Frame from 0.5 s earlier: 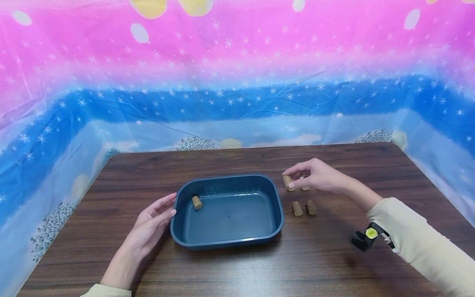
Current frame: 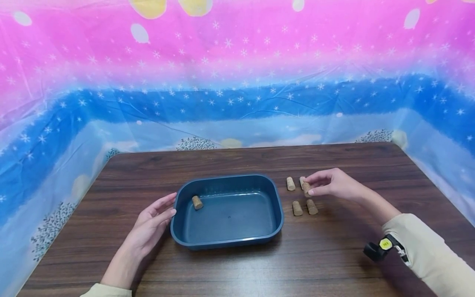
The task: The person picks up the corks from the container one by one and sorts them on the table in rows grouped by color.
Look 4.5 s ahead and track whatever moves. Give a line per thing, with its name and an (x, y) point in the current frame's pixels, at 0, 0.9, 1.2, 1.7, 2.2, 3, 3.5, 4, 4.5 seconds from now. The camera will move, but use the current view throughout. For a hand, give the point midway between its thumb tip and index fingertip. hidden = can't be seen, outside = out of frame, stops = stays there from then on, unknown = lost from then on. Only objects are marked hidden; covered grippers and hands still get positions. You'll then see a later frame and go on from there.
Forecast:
dark brown cork: (306, 189) (327, 203) stops
right hand: (299, 185) (320, 198) (320, 199) (320, 200) (320, 199) (320, 197) (315, 182) (274, 181) (231, 180)

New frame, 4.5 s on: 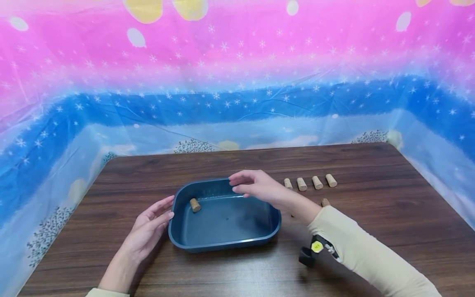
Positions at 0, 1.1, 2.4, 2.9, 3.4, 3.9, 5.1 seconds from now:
dark brown cork: (195, 205) (195, 205) (194, 212) (193, 207) (193, 194) (204, 185) (246, 180)
right hand: (228, 182) (189, 189) (188, 207) (189, 205) (191, 193) (201, 183) (242, 177)

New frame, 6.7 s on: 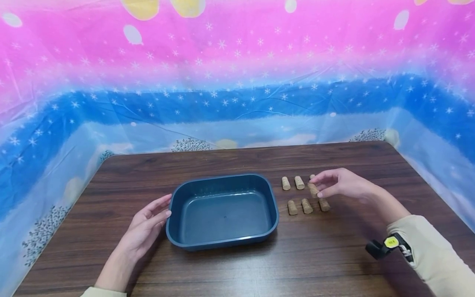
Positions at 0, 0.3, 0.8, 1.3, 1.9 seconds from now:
dark brown cork: (313, 190) (327, 192) (339, 199) stops
right hand: (306, 187) (319, 190) (330, 196) stops

